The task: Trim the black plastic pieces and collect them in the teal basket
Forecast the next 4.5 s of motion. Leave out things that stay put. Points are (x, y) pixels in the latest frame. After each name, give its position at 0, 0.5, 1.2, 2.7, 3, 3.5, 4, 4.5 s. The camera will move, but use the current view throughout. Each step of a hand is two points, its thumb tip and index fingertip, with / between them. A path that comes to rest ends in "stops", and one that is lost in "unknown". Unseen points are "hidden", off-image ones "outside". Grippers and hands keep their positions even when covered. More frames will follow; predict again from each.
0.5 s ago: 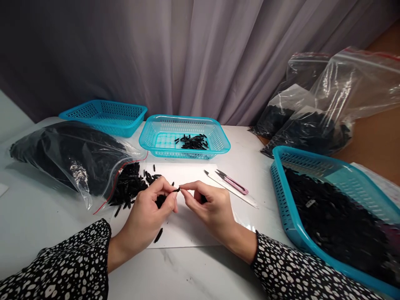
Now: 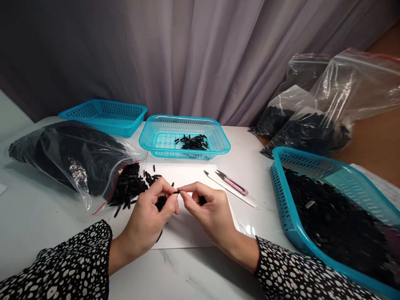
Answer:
small black plastic piece: (176, 192) (177, 188) (176, 184) (180, 187) (184, 187) hidden hidden hidden
handful of black plastic pieces: (202, 200) (204, 196) (207, 188) (204, 190) (204, 190) (202, 197) stops
left hand: (176, 195)/(174, 201) (178, 188)/(172, 193) (177, 184)/(170, 191) (176, 181)/(173, 185) (176, 180)/(174, 191) (174, 184)/(177, 185) (176, 188)/(182, 183) (173, 178)/(177, 188)
right hand: (182, 193)/(176, 196) (185, 190)/(183, 194) (186, 180)/(187, 176) (183, 183)/(182, 189) (187, 179)/(194, 193) (193, 176)/(197, 190) (181, 186)/(181, 195) (181, 191)/(178, 191)

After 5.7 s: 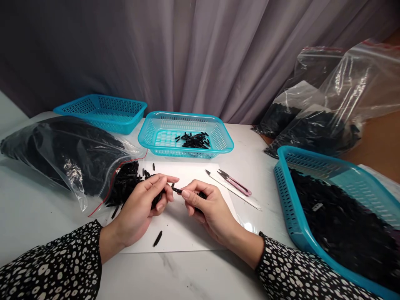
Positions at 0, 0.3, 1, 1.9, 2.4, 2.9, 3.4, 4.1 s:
small black plastic piece: hidden hidden hidden hidden hidden (176, 187) (181, 187) (165, 249)
handful of black plastic pieces: (202, 196) (202, 197) (203, 194) (205, 190) (205, 190) (200, 200) (201, 202) (189, 229)
left hand: (172, 177)/(177, 183) (175, 180)/(175, 178) (174, 178)/(170, 183) (173, 187)/(174, 184) (175, 179)/(175, 180) (176, 185)/(176, 176) (169, 176)/(173, 184) (169, 180)/(169, 175)
right hand: (180, 189)/(184, 199) (183, 188)/(188, 199) (181, 191)/(182, 189) (183, 186)/(182, 187) (183, 188)/(182, 184) (191, 177)/(194, 188) (184, 183)/(192, 195) (166, 235)/(165, 243)

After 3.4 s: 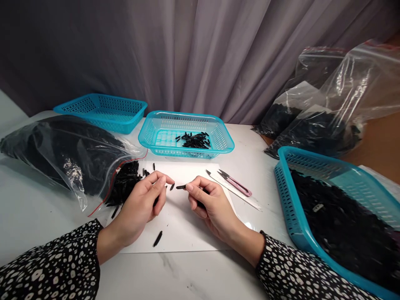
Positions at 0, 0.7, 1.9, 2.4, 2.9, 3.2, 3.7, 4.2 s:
small black plastic piece: (181, 187) (166, 249) (159, 248) stops
handful of black plastic pieces: (201, 203) (189, 229) (202, 193) (201, 194) (205, 193) (205, 193) (205, 192) (201, 200)
left hand: (170, 176)/(173, 184) (170, 180)/(169, 175) (174, 183)/(168, 201) (174, 185)/(167, 204) (177, 187)/(172, 201) stops
right hand: (185, 183)/(193, 195) (166, 235)/(165, 243) (179, 191)/(178, 194) (179, 191)/(175, 194) (181, 191)/(179, 191) (181, 192)/(179, 192) (184, 188)/(181, 188) (186, 190)/(180, 193)

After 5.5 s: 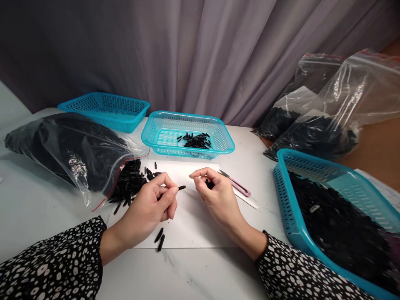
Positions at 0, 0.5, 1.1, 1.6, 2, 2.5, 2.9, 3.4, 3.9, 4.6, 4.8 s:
handful of black plastic pieces: (209, 184) (204, 192) (198, 202) (204, 190) (199, 200) (198, 200) (200, 192) (195, 139) (197, 142) (197, 142) hidden
left hand: (184, 185)/(172, 196) (184, 188)/(173, 197) (182, 187)/(172, 197) (185, 190)/(174, 199) (180, 189)/(171, 199) (185, 190)/(174, 200) (182, 185)/(175, 196) (172, 182)/(174, 180) (176, 185)/(177, 168) (176, 180)/(176, 180) (177, 181)/(177, 181)
right hand: (195, 176)/(192, 180) (188, 175)/(190, 191) (185, 191)/(180, 196) (190, 186)/(187, 190) (184, 192)/(179, 196) (190, 190)/(185, 197) (182, 181)/(187, 191) (195, 125)/(195, 130) (175, 178)/(174, 181) (179, 188)/(183, 192) (179, 190)/(180, 188)

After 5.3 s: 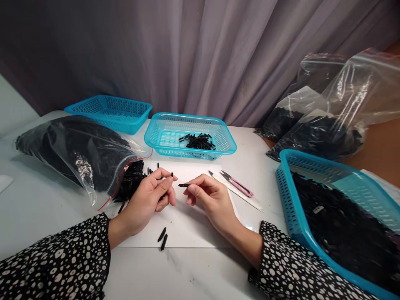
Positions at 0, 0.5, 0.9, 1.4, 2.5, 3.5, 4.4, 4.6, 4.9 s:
left hand: (176, 175)/(174, 182) (181, 179)/(175, 188) (182, 184)/(178, 193) (183, 184)/(175, 198) (179, 182)/(181, 187) (179, 183)/(176, 184) (177, 181)/(180, 182) (176, 179)/(181, 182) (179, 186)/(184, 178)
right hand: (187, 185)/(188, 190) (187, 185)/(188, 190) (186, 187)/(187, 191) (195, 183)/(191, 179) (191, 182)/(191, 188) (185, 190)/(184, 186) (190, 181)/(191, 190) stops

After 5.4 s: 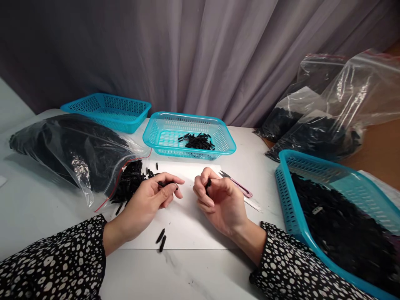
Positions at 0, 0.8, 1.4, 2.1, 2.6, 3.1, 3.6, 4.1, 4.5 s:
small black plastic piece: hidden hidden hidden (175, 181) (182, 188) (184, 186) (186, 183) (178, 198) (169, 239)
left hand: (180, 182)/(184, 184) (176, 183)/(177, 185) (176, 182)/(178, 182) (176, 179)/(171, 186) (182, 186)/(174, 197) (173, 187)/(177, 187) (181, 185)/(185, 190) (177, 179)/(181, 178) (179, 184)/(185, 180)
right hand: (207, 178)/(206, 183) (183, 190)/(178, 191) (188, 186)/(183, 186) (190, 183)/(190, 184) (184, 183)/(187, 192) (188, 183)/(186, 185) (189, 182)/(187, 181) (180, 196)/(178, 198) (180, 190)/(183, 195)

